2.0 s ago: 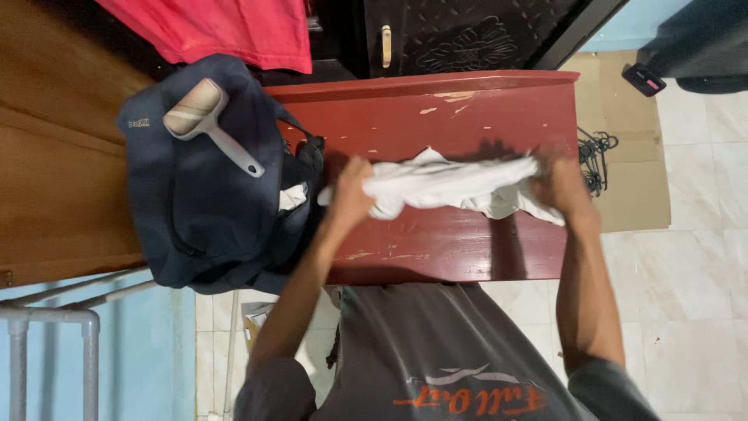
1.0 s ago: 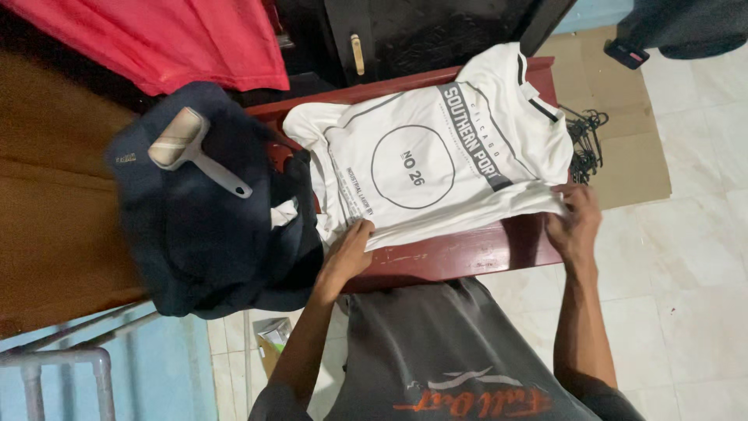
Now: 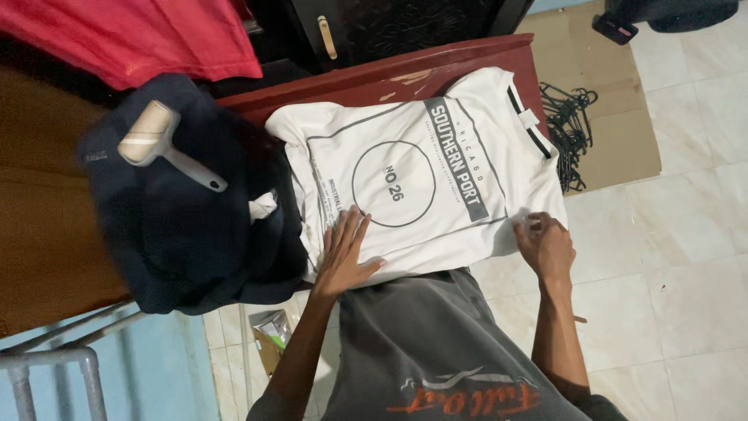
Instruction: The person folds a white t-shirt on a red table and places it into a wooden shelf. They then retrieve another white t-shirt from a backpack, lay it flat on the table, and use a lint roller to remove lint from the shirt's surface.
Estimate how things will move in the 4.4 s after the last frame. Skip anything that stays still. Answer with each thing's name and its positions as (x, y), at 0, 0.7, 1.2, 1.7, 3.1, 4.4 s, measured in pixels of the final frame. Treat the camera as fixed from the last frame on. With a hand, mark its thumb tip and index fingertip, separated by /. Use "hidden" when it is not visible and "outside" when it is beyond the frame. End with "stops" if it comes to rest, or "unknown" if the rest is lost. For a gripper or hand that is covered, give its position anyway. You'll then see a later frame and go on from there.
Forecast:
white printed t-shirt: (415, 181) (411, 163) (409, 170) (409, 164) (408, 161) (412, 170)
left hand: (383, 263)/(365, 215) (399, 150)/(380, 112) (395, 152)/(379, 115) (394, 151)/(378, 114) (391, 149)/(375, 111) (373, 158)/(358, 121)
right hand: (515, 225)/(529, 218) (491, 73)/(514, 58) (481, 75)/(484, 85) (487, 67)/(471, 48) (490, 40)/(495, 22) (498, 145)/(514, 118)

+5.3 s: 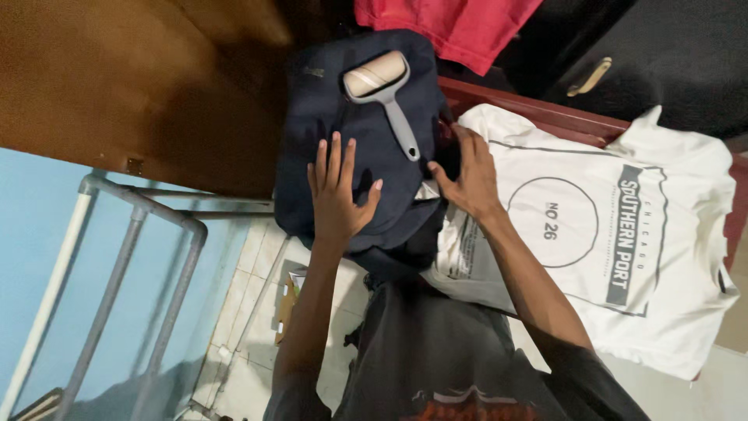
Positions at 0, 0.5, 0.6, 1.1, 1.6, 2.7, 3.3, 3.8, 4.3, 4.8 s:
gray-handled lint roller: (385, 97) (409, 104) (470, 130) (573, 309) (657, 223) (664, 239) (579, 280) (625, 251) (636, 245) (565, 322)
left hand: (378, 184)/(351, 142) (377, 156)/(367, 100) (409, 159)/(409, 100) (549, 236)/(572, 200) (551, 237)/(576, 200) (550, 230)/(574, 199) stops
right hand: (433, 164)/(458, 125) (413, 145)/(431, 122) (462, 174)/(483, 157) (555, 333)/(588, 336) (635, 240)/(688, 230) (621, 239)/(685, 243) (540, 286)/(596, 290) (589, 263)/(644, 259) (596, 258)/(653, 252) (537, 327)/(585, 334)

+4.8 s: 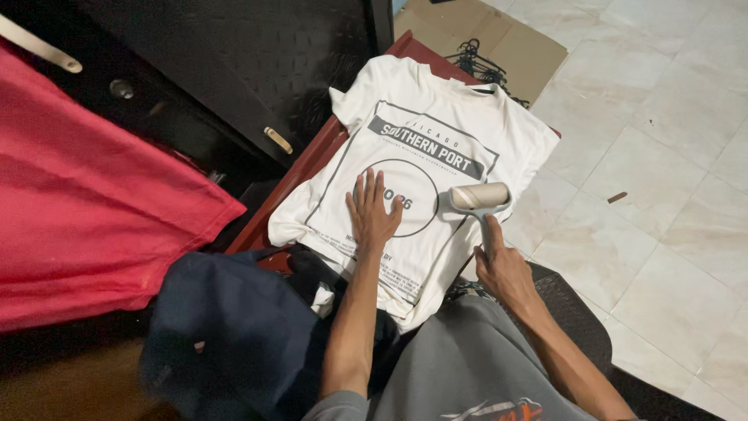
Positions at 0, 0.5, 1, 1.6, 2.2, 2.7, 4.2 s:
white printed t-shirt: (407, 181) (405, 181) (405, 180) (406, 182) (405, 175) (408, 177) (412, 158)
gray-handled lint roller: (483, 212) (486, 102) (486, 198) (485, 113) (485, 160) (487, 146) (463, 100)
left hand: (397, 199)/(379, 171) (398, 198)/(379, 171) (399, 198)/(381, 170) (397, 199)/(380, 171) (398, 194)/(381, 167) (400, 194)/(382, 167) (401, 178)/(382, 150)
right hand: (477, 250)/(493, 214) (471, 137)/(491, 102) (478, 238)/(496, 203) (467, 155)/(492, 113) (465, 208)/(495, 162) (469, 192)/(496, 147) (479, 140)/(472, 97)

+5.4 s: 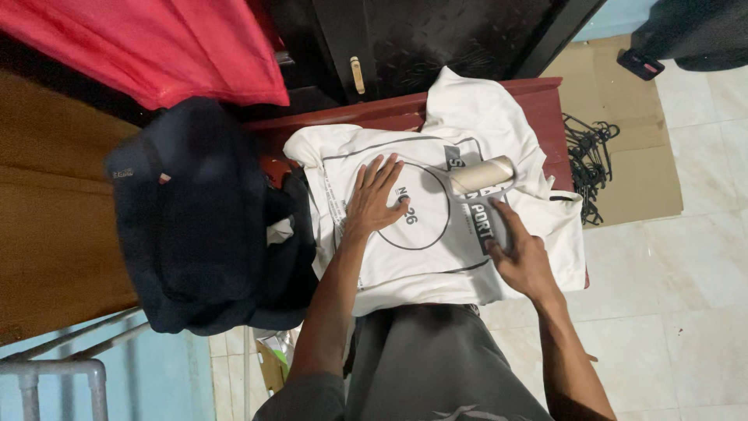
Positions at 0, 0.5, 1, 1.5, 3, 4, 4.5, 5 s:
white printed t-shirt: (435, 205) (431, 202) (428, 208) (423, 205) (424, 205) (427, 214) (424, 216) (436, 224)
gray-handled lint roller: (487, 192) (468, 204) (468, 207) (474, 204) (500, 205) (458, 150) (445, 156) (434, 175)
left hand: (405, 201)/(399, 163) (405, 197)/(397, 158) (441, 155)/(445, 131) (426, 161)/(433, 130) (427, 160)/(434, 132) (388, 186)/(393, 158) (386, 202)/(386, 172) (391, 205)/(391, 176)
right hand: (491, 248)/(496, 202) (475, 251)/(486, 215) (480, 242)/(490, 231) (492, 237)/(508, 226) (545, 229)/(547, 204) (470, 113)/(476, 112) (451, 125)/(458, 121) (430, 151)/(446, 140)

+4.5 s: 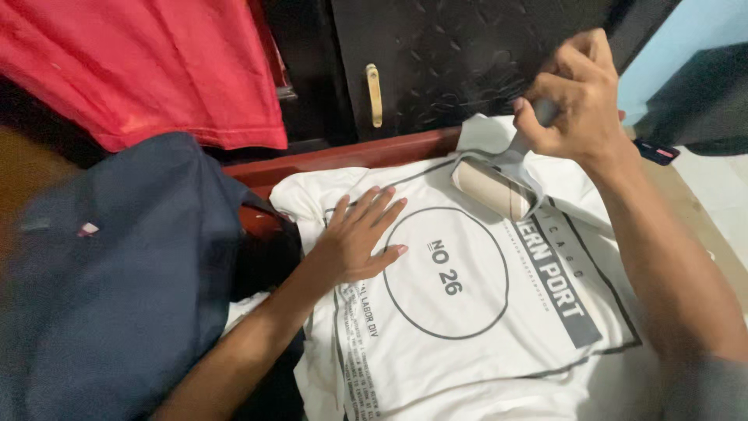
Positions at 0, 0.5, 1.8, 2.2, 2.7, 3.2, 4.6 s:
white printed t-shirt: (470, 275) (490, 291) stops
gray-handled lint roller: (506, 166) (489, 200) (496, 191) (487, 195) (484, 192) (467, 227) (436, 279)
left hand: (400, 251)/(401, 200) (409, 257)/(408, 209) (405, 254)/(409, 212) (405, 254)/(409, 213) (405, 254)/(408, 212) (396, 243)/(404, 213) (391, 236)/(390, 201)
right hand: (520, 109)/(532, 102) (483, 155)/(513, 134) (497, 198)/(503, 146) (491, 202)/(489, 149) (490, 199)/(488, 144) (475, 234)/(470, 182) (448, 277)/(450, 217)

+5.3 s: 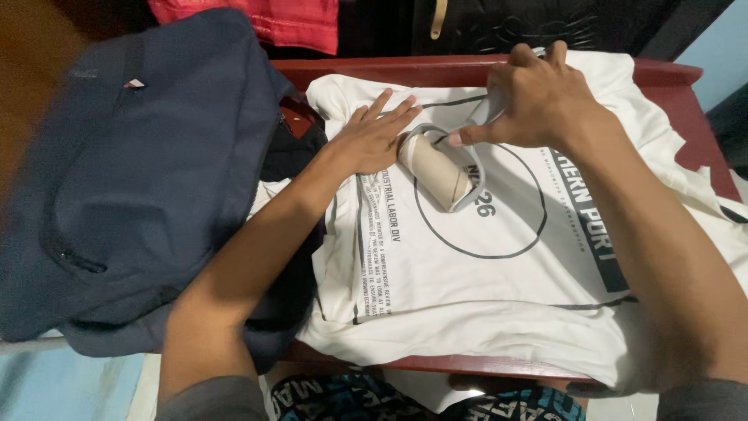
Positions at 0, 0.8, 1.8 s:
gray-handled lint roller: (456, 152) (519, 108) (453, 156)
right hand: (464, 150)/(501, 86) (526, 106)/(567, 60) (467, 151)/(489, 100)

